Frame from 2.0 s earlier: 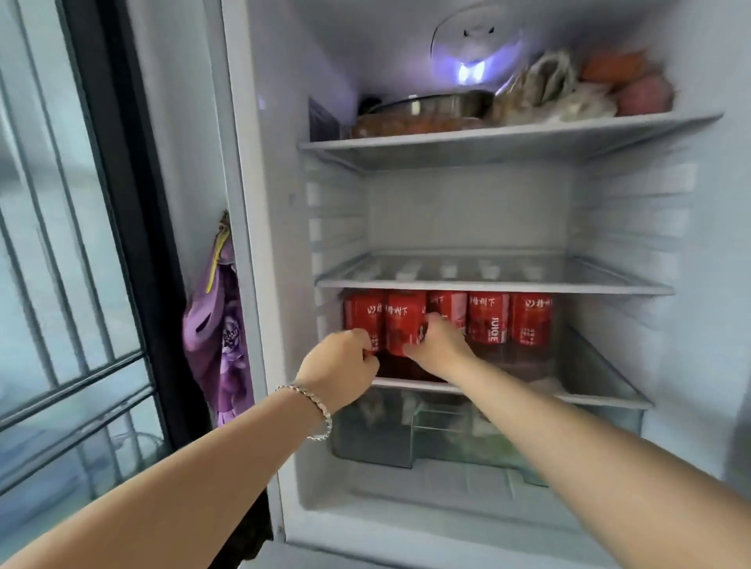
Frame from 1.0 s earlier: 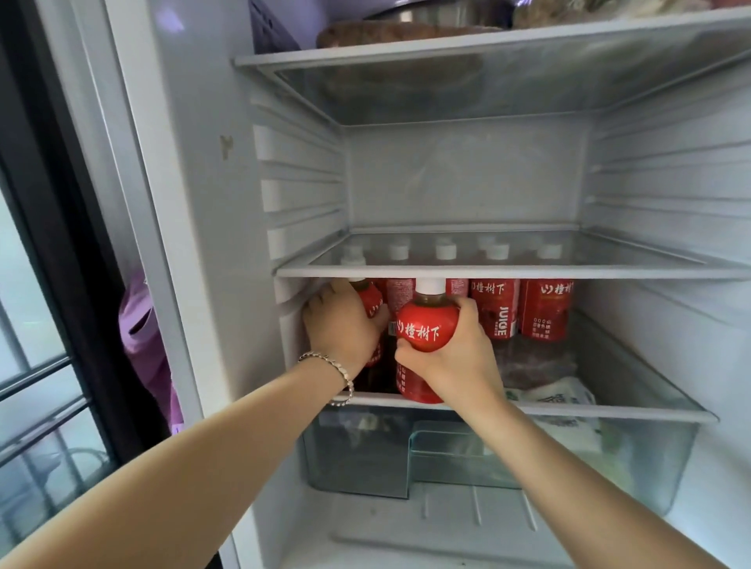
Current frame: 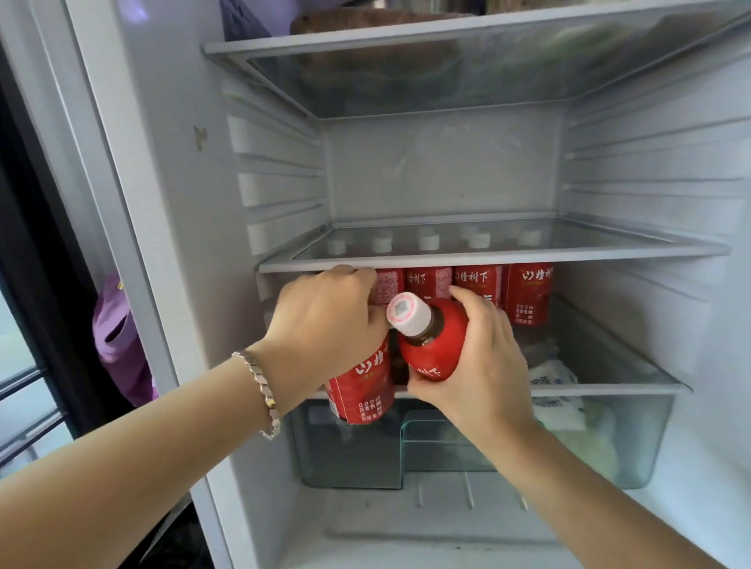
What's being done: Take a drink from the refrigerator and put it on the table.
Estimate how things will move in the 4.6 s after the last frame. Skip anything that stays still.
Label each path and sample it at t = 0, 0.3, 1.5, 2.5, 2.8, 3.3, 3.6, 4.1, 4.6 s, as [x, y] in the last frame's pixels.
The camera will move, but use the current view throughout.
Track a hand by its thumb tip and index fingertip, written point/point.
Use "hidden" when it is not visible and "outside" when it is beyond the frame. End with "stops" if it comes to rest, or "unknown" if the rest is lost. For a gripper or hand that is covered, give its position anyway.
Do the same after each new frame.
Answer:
red juice bottle with white cap: [358, 373] [373, 375] [386, 362] [378, 363] [319, 494] hidden hidden hidden hidden
red juice bottle with white cap: [432, 338] [440, 333] [481, 363] [477, 378] [445, 466] outside hidden hidden hidden
red juice bottle with white cap: [528, 290] [528, 290] [547, 313] [553, 366] [548, 445] outside hidden hidden hidden
left hand: [380, 291]/[365, 291] [455, 355]/[431, 282] [463, 309]/[431, 308] [482, 324]/[435, 307] [447, 394]/[391, 378] unknown
right hand: [400, 376]/[449, 289] [423, 385]/[451, 288] [506, 334]/[574, 291] [502, 310]/[536, 304] [464, 365]/[508, 366] outside unknown

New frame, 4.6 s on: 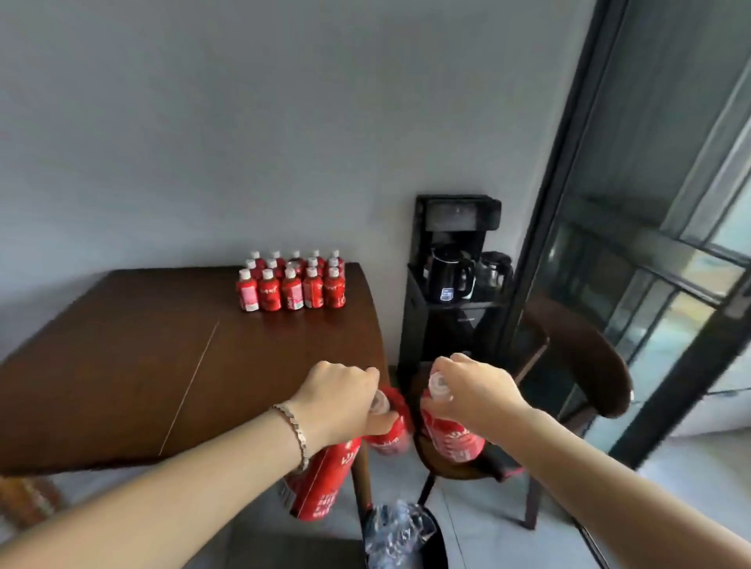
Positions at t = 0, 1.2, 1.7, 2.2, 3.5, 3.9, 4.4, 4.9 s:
red juice bottle with white cap: [322, 472] [211, 306] [217, 302] [224, 290] [232, 297] [221, 287] [221, 287] hidden
red juice bottle with white cap: [390, 422] [244, 298] [249, 301] [249, 294] [249, 294] [249, 294] [249, 294] hidden
red juice bottle with white cap: [451, 426] [272, 297] [276, 295] [276, 295] [274, 290] [262, 282] [262, 282] hidden
left hand: [400, 408]/[372, 383] [245, 301]/[230, 302] [252, 298]/[240, 298] [229, 281]/[221, 284] [231, 281]/[216, 301] [245, 290]/[242, 294] [305, 281]/[302, 289] [569, 452]/[570, 456]
right hand: [415, 391]/[428, 369] [266, 290]/[273, 289] [240, 311]/[252, 291] [243, 309]/[262, 321] [260, 301]/[260, 300] [273, 294]/[268, 294] [326, 288]/[330, 299] [629, 567]/outside

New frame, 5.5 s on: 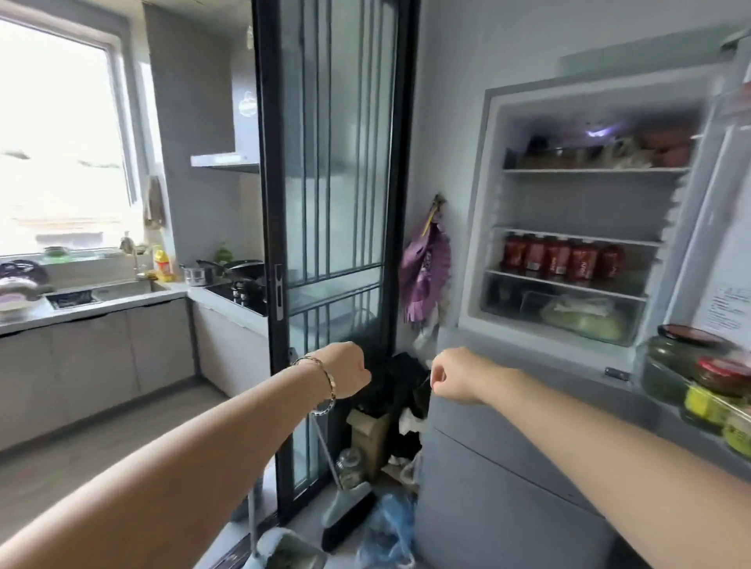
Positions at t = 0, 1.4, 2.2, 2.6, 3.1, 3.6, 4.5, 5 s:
red juice bottle with white cap: [582, 260] [596, 261] [553, 261] [531, 264] [531, 262] [530, 262] [495, 274] [492, 272]
red juice bottle with white cap: [559, 258] [559, 258] [559, 258] [568, 259] [571, 262] [564, 261] [524, 268] [521, 267]
left hand: [367, 368]/[353, 387] [543, 259]/[545, 264] [565, 241]/[559, 239] [546, 237]/[541, 240] [549, 235]/[541, 240] [555, 250]/[547, 242] [534, 256]/[521, 257] [533, 254]/[519, 253]
right hand: [442, 382]/[437, 389] [577, 264]/[611, 263] [533, 272]/[559, 253] [559, 254]/[577, 260] [555, 260]/[581, 255] [545, 270]/[571, 252] [534, 245]/[531, 255] [533, 258]/[559, 257]

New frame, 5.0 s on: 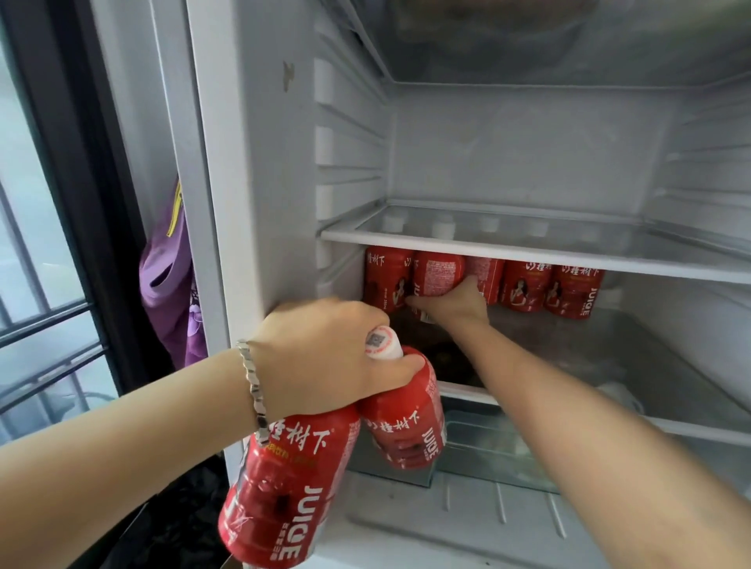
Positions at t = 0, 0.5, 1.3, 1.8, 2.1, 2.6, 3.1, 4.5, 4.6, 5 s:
red juice bottle with white cap: [287, 475] [303, 469] [288, 462] outside hidden hidden hidden hidden hidden hidden
red juice bottle with white cap: [404, 406] [422, 414] [407, 417] outside hidden hidden hidden hidden hidden hidden
red juice bottle with white cap: [438, 282] [493, 340] [504, 387] [451, 552] outside hidden hidden hidden hidden hidden
left hand: [438, 351]/[385, 347] [458, 359]/[404, 352] [456, 362]/[407, 348] [356, 546]/[246, 558] unknown
right hand: [405, 297]/[456, 281] [445, 345]/[495, 297] [462, 313]/[500, 324] [345, 486]/[354, 456] unknown

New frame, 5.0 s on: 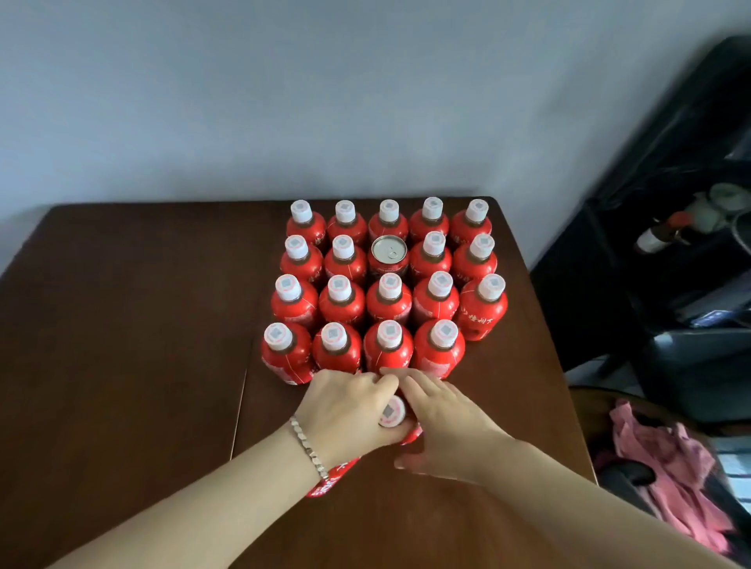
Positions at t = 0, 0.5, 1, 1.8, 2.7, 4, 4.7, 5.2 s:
red juice bottle with white cap: [333, 467] [385, 457] [345, 453] [269, 416] [257, 419] hidden hidden hidden
red juice bottle with white cap: [402, 418] [515, 386] [495, 356] [481, 359] [481, 359] hidden hidden hidden
left hand: [418, 416]/[385, 405] [424, 440]/[389, 422] [375, 418]/[342, 407] [290, 398]/[252, 376] [342, 486]/[323, 478] unknown
right hand: [395, 450]/[376, 368] [483, 375]/[529, 349] [479, 367]/[522, 350] [382, 448]/[377, 437] [403, 503]/[402, 477] unknown

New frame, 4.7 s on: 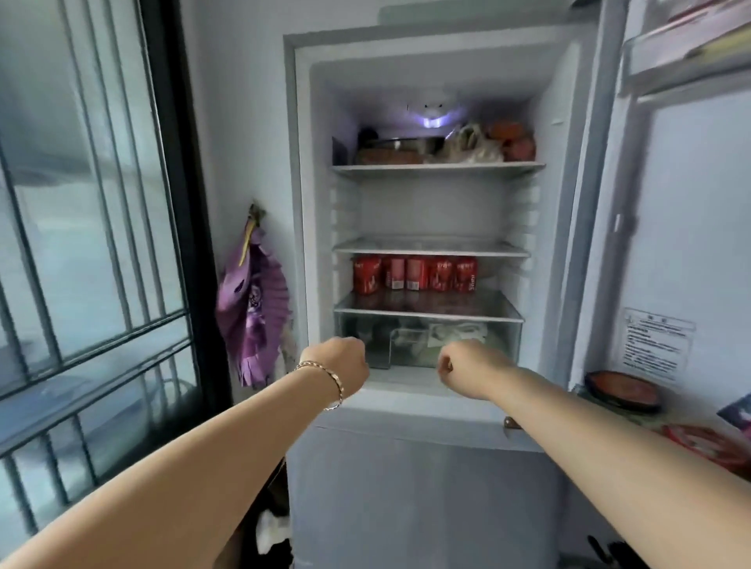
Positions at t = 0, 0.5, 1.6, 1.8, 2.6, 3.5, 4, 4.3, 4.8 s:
red juice bottle with white cap: [366, 275] [366, 275] [388, 284] [391, 294] [394, 299] [394, 290] [380, 309] [355, 318] [349, 321]
red juice bottle with white cap: [465, 273] [465, 273] [465, 273] [465, 273] [465, 279] [446, 283] [415, 285] [399, 299] [396, 308]
left hand: [355, 354]/[355, 359] [372, 294]/[368, 298] [393, 257]/[384, 250] [405, 258]/[398, 258] [402, 262]/[399, 265] [424, 273]/[412, 250] [422, 284]/[419, 265] [403, 278]/[387, 283] [403, 286]/[383, 291]
right hand: [447, 370]/[441, 380] [397, 298]/[397, 294] [372, 303]/[389, 281] [376, 310]/[387, 283] [451, 274]/[478, 274] [425, 292]/[454, 279] [401, 311]/[415, 275] [392, 296]/[398, 281] [425, 280]/[450, 277]

